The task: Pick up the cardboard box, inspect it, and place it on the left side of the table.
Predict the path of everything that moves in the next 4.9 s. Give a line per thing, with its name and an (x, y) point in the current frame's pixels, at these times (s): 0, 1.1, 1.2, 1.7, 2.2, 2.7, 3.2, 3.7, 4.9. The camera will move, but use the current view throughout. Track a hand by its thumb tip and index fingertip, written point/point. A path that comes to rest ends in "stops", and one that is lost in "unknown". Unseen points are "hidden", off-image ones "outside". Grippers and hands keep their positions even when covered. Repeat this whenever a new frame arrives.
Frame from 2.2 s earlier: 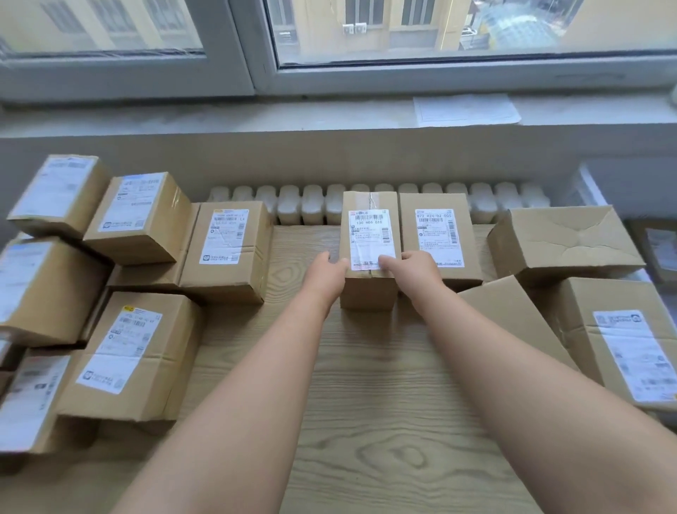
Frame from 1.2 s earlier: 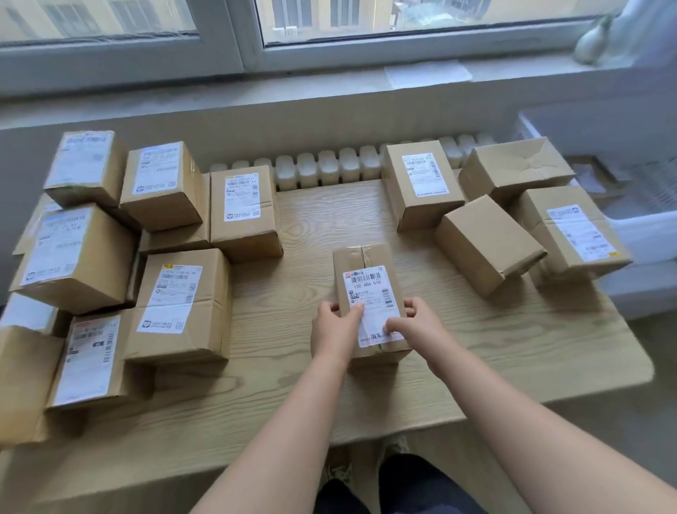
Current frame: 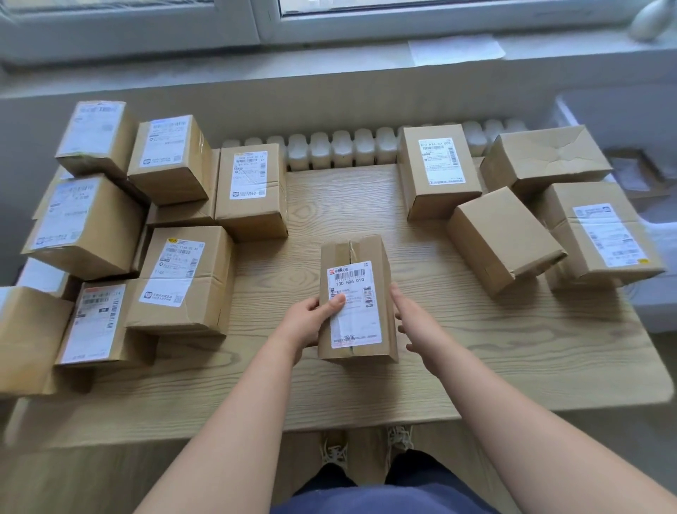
tall cardboard box with white and red shipping label: (357, 300) (366, 309) (366, 309) (362, 311) (385, 306) (383, 305) (381, 306) (374, 308) (375, 313)
left hand: (344, 301)/(342, 303) (362, 306)/(345, 303) (358, 307)/(344, 303) (350, 309)/(342, 306) (352, 314)/(351, 309) (368, 292)/(357, 286) (367, 291)/(357, 277) (350, 300)/(352, 295) (358, 297)/(349, 299)
right hand: (394, 285)/(383, 294) (381, 311)/(381, 314) (382, 311)/(381, 313) (413, 300)/(396, 324) (401, 289)/(419, 299) (386, 293)/(398, 291) (386, 293)/(398, 289) (414, 304)/(407, 313) (387, 301)/(390, 306)

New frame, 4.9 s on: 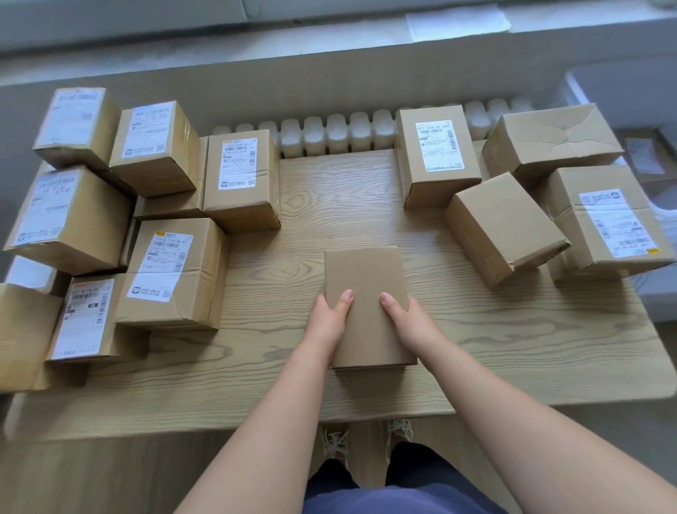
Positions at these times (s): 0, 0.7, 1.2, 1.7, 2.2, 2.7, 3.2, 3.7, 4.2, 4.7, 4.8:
tall cardboard box with white and red shipping label: (368, 306) (367, 306) (371, 250) (375, 263) (376, 261) (374, 261) (383, 274) (380, 276) (378, 274) (380, 265) (381, 263)
left hand: (350, 291)/(342, 291) (357, 288)/(346, 291) (347, 277)/(335, 250) (317, 289)/(323, 262) (369, 239)/(342, 233) (365, 237)/(341, 230) (355, 223)/(346, 238) (358, 281)/(351, 247) (361, 275)/(342, 258) (360, 257)/(358, 253) (372, 255)/(367, 247)
right hand: (380, 294)/(384, 299) (377, 293)/(389, 301) (394, 271)/(396, 248) (434, 285)/(421, 255) (389, 249)/(395, 237) (388, 253)/(393, 239) (405, 250)/(411, 242) (404, 283)/(406, 253) (398, 282)/(422, 269) (407, 264)/(415, 269) (403, 259)/(415, 256)

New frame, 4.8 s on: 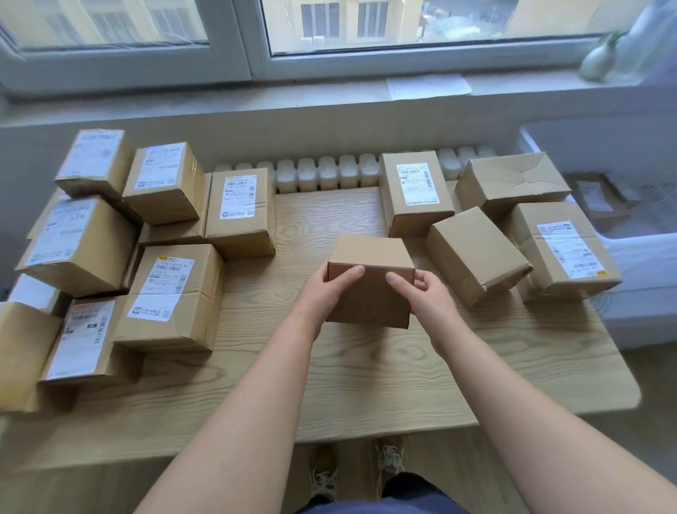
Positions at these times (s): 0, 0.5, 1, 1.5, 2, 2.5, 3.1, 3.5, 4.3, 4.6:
tall cardboard box with white and red shipping label: (369, 281) (373, 278) (374, 270) (374, 273) (370, 278) (360, 294) (361, 307) (354, 308) (363, 310) (351, 278)
left hand: (360, 274)/(356, 268) (371, 257)/(358, 263) (366, 246)/(351, 252) (354, 245)/(345, 258) (337, 246)/(342, 254) (337, 312)/(328, 299) (336, 319)/(333, 318) (315, 324)/(315, 311) (352, 316)/(340, 321) (339, 286)/(324, 291)
right hand: (388, 277)/(399, 276) (386, 266)/(393, 267) (384, 254)/(389, 252) (383, 261)/(391, 258) (379, 270)/(396, 261) (388, 309)/(394, 308) (402, 307)/(385, 323) (385, 310)/(380, 325) (368, 309)/(381, 314) (359, 277)/(370, 281)

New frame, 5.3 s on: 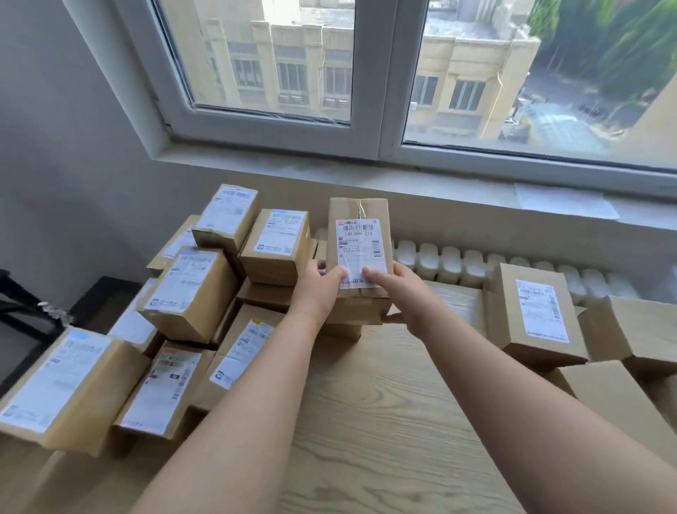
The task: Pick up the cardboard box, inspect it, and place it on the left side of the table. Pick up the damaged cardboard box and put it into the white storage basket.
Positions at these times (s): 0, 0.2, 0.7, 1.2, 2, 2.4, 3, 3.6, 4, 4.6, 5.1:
tall cardboard box with white and red shipping label: (359, 256) (345, 256) (334, 244) (322, 238) (329, 243) stops
small crumpled cardboard box with yellow-marked label: (611, 403) (611, 403) (611, 403) (611, 403) (575, 406) (561, 403) (509, 414) (466, 420) (477, 428) (480, 430) (463, 425)
left hand: (342, 264)/(328, 259) (325, 256)/(319, 255) (308, 239)/(299, 236) (360, 236)/(352, 212) (587, 432)/(565, 400) (593, 458)/(580, 441) (537, 450)/(506, 410) (498, 451)/(471, 425) (492, 446)/(491, 429) (496, 442)/(493, 448) (468, 442)/(445, 437)
right hand: (363, 269)/(368, 264) (350, 261)/(355, 260) (341, 248)/(342, 250) (404, 266)/(402, 272) (662, 426)/(672, 418) (647, 441)/(645, 438) (568, 427)/(570, 441) (532, 434)/(509, 449) (514, 438)/(513, 437) (522, 440)/(513, 434) (538, 446)/(515, 444)

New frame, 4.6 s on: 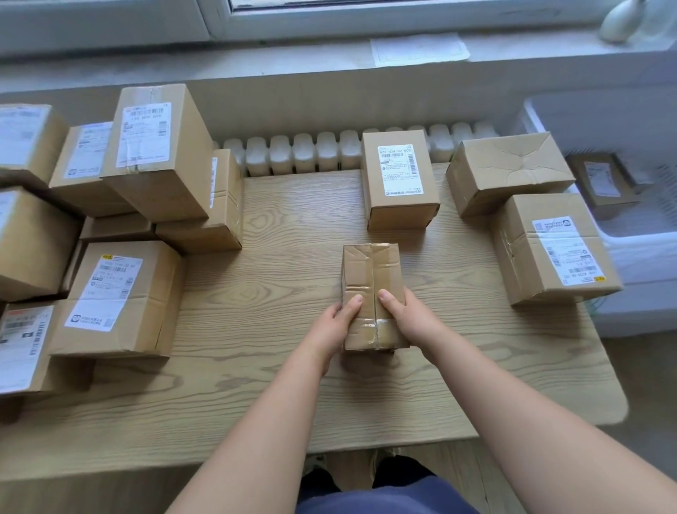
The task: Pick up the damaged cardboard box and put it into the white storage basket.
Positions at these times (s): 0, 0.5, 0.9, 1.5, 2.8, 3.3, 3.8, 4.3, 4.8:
small crumpled cardboard box with yellow-marked label: (373, 297) (358, 299) (370, 303) (370, 306) (365, 307) (365, 307) (374, 307) (377, 304) (379, 311)
left hand: (359, 298)/(364, 305) (338, 306)/(325, 309) (355, 312)/(340, 301) (357, 313)/(338, 304) (352, 307)/(338, 300) (352, 308)/(340, 299) (340, 294)/(351, 308) (366, 302)/(344, 299) (363, 315)/(350, 306)
right hand: (380, 289)/(380, 288) (394, 290)/(380, 295) (383, 306)/(385, 300) (385, 309)/(400, 296) (372, 309)/(373, 309) (377, 311)/(371, 306) (391, 312)/(387, 307) (410, 298)/(400, 296) (392, 316)/(397, 308)

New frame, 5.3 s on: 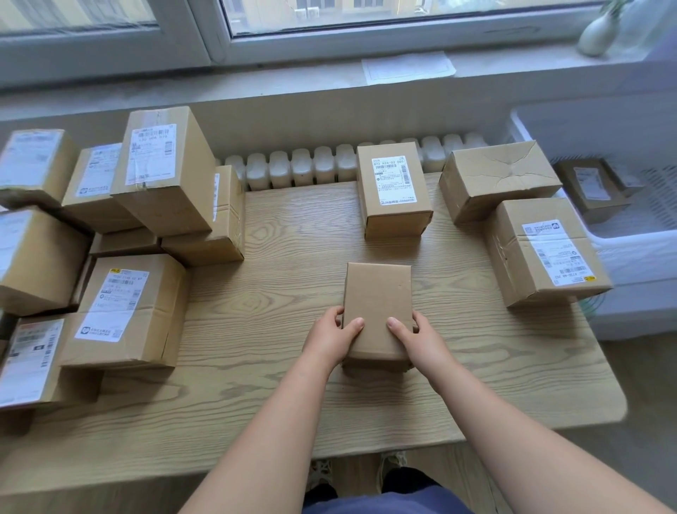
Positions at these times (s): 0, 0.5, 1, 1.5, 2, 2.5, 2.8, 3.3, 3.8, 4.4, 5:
small crumpled cardboard box with yellow-marked label: (378, 316) (375, 303) (374, 290) (377, 297) (376, 298) (376, 299) (371, 310) (363, 312) (363, 311) (360, 309) (357, 293)
left hand: (362, 320)/(347, 310) (344, 290)/(347, 305) (352, 277)/(351, 285) (359, 283)/(356, 294) (363, 284)/(362, 288) (351, 274)/(353, 283) (362, 291)/(337, 287) (342, 325)/(340, 298) (345, 325)/(334, 305) (340, 320)/(324, 326) (344, 281)/(342, 288)
right hand: (387, 319)/(401, 312) (392, 303)/(405, 307) (390, 276)/(399, 279) (394, 286)/(394, 286) (389, 290)/(391, 287) (385, 328)/(390, 292) (391, 291)/(397, 291) (388, 324)/(388, 303) (382, 324)/(375, 317) (379, 330)/(388, 321) (368, 293)/(369, 284)

